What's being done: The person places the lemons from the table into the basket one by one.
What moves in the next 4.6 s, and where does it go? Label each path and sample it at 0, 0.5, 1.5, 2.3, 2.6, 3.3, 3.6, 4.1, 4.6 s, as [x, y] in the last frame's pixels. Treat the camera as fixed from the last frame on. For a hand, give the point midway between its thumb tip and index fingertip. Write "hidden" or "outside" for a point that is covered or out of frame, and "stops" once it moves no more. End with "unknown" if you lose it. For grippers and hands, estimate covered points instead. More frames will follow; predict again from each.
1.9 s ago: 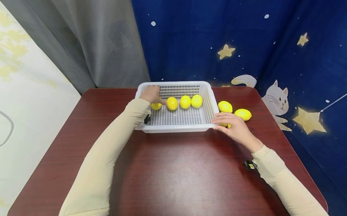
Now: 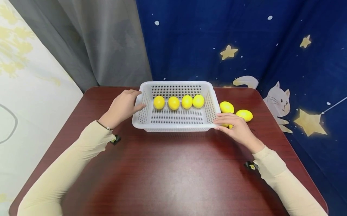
left hand: [139, 99] [136, 108] [135, 121] [135, 123] stops

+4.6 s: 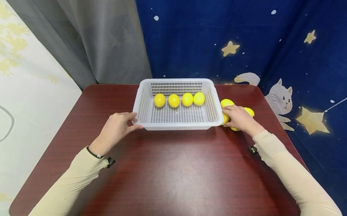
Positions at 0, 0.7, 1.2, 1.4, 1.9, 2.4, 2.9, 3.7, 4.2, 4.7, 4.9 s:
yellow lemon: [225, 119] [225, 118] [227, 114] [229, 110] [230, 104] [228, 98] [222, 96] [206, 96] [193, 96] [183, 97] [179, 98]
right hand: [219, 119] [218, 120] [223, 115] [226, 111] [228, 104] [226, 98] [219, 97] [201, 97] [189, 97] [177, 98] [174, 99]

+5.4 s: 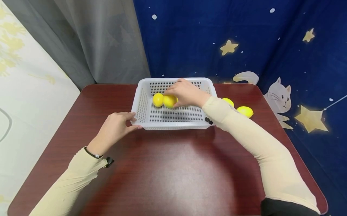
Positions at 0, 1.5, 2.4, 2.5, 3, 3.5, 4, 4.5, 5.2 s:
yellow lemon: [170, 101] [153, 107] [151, 112] stops
right hand: [164, 101] [150, 109] [149, 114] [148, 114] [149, 115] [147, 115] [146, 108] [148, 108] [155, 107]

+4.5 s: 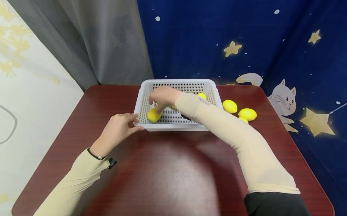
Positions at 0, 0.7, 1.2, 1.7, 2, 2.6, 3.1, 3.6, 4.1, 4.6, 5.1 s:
right hand: [151, 109] [158, 108] [164, 108] [172, 109] [176, 107] [185, 105] [197, 103] [208, 100] [218, 97] [223, 94] [225, 97]

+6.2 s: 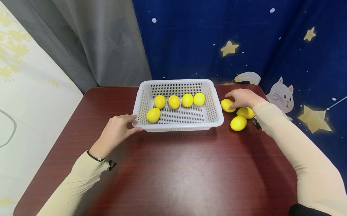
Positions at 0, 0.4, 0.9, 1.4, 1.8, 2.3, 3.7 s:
yellow lemon: [228, 106] [228, 105] [228, 105] [228, 105] [229, 103] [232, 96] [224, 89]
right hand: [225, 103] [225, 103] [224, 105] [224, 106] [225, 104] [228, 96] [221, 89]

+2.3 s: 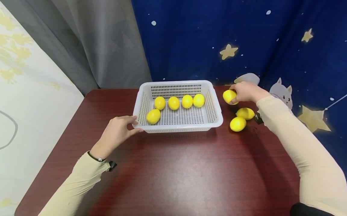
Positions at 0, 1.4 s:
yellow lemon: [230, 97] [223, 90]
right hand: [227, 96] [220, 90]

